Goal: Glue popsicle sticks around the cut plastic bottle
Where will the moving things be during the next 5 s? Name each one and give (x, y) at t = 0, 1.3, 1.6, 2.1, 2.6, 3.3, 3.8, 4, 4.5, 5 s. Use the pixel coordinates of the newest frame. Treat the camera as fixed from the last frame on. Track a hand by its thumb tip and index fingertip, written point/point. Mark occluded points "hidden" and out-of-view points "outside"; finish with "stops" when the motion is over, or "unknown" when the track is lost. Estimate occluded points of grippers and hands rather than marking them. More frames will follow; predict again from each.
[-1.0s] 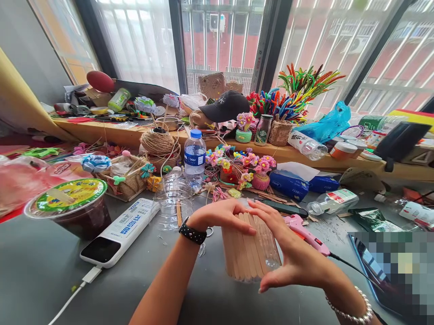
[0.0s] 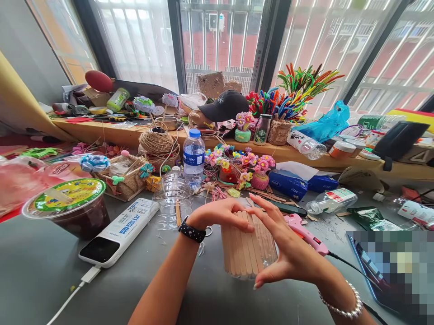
cut plastic bottle covered with popsicle sticks: (248, 242) (248, 243) (248, 243) (251, 253) (247, 253) (249, 257) (251, 264) (249, 268) (243, 258) (242, 263)
left hand: (256, 231)/(244, 232) (253, 237)/(248, 235) (251, 237)/(243, 235) (255, 262)/(232, 245) (254, 235)/(246, 235) (235, 219)/(232, 225) (231, 230)/(229, 232) (229, 229)/(228, 234) (221, 224)/(222, 230) (220, 225)/(222, 232)

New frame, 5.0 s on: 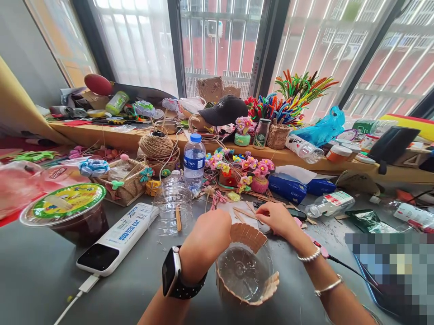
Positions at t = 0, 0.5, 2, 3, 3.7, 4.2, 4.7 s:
cut plastic bottle covered with popsicle sticks: (245, 268) (247, 269) (232, 250) (226, 232) (231, 249) (239, 238) (239, 237)
wooden popsicle stick: hidden hidden hidden hidden (278, 176) (272, 183) (266, 202)
left hand: (222, 230)/(224, 237) (224, 230)/(226, 237) (216, 218)/(216, 223) (254, 254)/(247, 255) (253, 224)/(237, 231) (254, 217)/(243, 223) (252, 206)/(236, 216)
right hand: (257, 213)/(257, 218) (242, 211)/(244, 205) (262, 196)/(264, 191) (261, 192)/(262, 188) (279, 179)/(278, 179) (268, 190)/(267, 178) (263, 203)/(263, 204)

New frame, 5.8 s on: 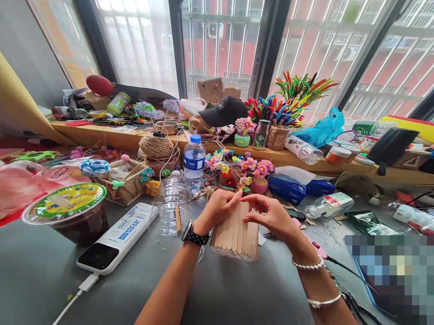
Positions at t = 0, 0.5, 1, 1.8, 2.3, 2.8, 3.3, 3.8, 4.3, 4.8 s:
left hand: (243, 193)/(227, 206) (245, 195)/(233, 212) (248, 196)/(239, 215) (238, 187)/(233, 208) (241, 197)/(230, 209) (244, 214)/(241, 209) (246, 218)/(242, 211) (248, 216)/(236, 212) (249, 221)/(235, 215) (245, 215)/(230, 215)
right hand: (242, 218)/(242, 203) (240, 225)/(243, 208) (241, 217)/(247, 214) (241, 203)/(247, 213) (244, 199)/(244, 209) (242, 200)/(243, 211) (242, 201)/(245, 211) (241, 201)/(245, 210) (240, 206)/(243, 210) (245, 206)/(249, 211)

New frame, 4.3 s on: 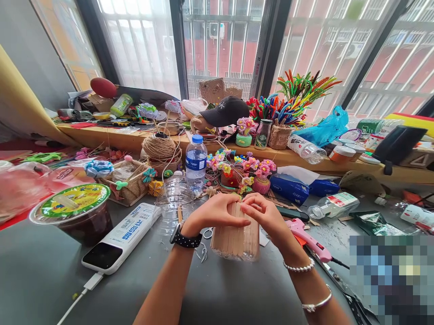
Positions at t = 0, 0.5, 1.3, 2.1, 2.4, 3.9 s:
cut plastic bottle covered with popsicle sticks: (235, 233) (235, 231) (231, 228) (231, 225) (231, 227) (240, 219)
left hand: (251, 221)/(238, 215) (247, 215)/(232, 215) (237, 203)/(230, 210) (236, 200)/(228, 209) (236, 201)/(229, 210) (238, 195)/(235, 182)
right hand: (242, 206)/(245, 210) (247, 206)/(251, 211) (247, 202)/(247, 207) (246, 206)/(242, 203) (247, 210)/(242, 205) (254, 205)/(253, 206)

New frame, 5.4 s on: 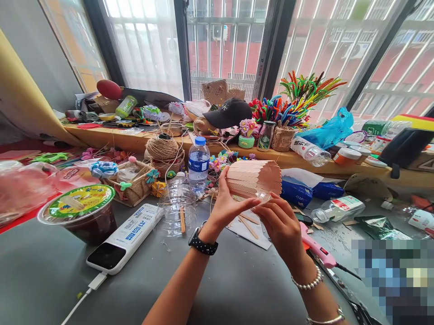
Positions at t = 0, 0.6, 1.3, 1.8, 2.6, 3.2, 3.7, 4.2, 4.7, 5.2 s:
cut plastic bottle covered with popsicle sticks: (254, 181) (266, 181) (270, 181) (261, 178) (263, 182) (266, 201) (264, 210) (265, 209) (269, 219) (270, 214)
wooden popsicle stick: hidden hidden hidden (275, 192) (287, 221) hidden hidden hidden hidden hidden
right hand: (259, 214)/(254, 212) (265, 217)/(255, 210) (266, 219)/(254, 213) (305, 201)/(307, 198) (303, 186)/(279, 183) (294, 198)/(275, 179) (298, 214)/(274, 181) (281, 235)/(287, 179) (280, 238)/(276, 185) (279, 236)/(281, 184)

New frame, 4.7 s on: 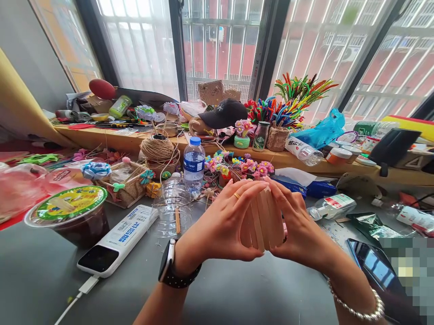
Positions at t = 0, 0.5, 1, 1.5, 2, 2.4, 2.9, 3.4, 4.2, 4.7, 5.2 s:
cut plastic bottle covered with popsicle sticks: (261, 218) (263, 213) (259, 214) (259, 214) (258, 214) (258, 216) (258, 217) (255, 211) (255, 201) (258, 206) (253, 208)
left hand: (263, 257)/(271, 187) (258, 252)/(258, 179) (255, 251)/(256, 182) (254, 249)/(254, 184) (253, 248)/(255, 184) (254, 253)/(257, 187) (252, 252)/(259, 188) (243, 239)/(249, 182) (242, 227)/(240, 168) (241, 245)/(240, 166) (240, 204)/(249, 179)
right hand: (273, 236)/(268, 184) (272, 234)/(273, 183) (271, 235)/(271, 184) (271, 233)/(270, 183) (260, 248)/(269, 183) (258, 255)/(262, 187) (259, 252)/(260, 188) (263, 243)/(270, 182) (266, 233)/(280, 176) (275, 233)/(283, 178) (261, 232)/(277, 179)

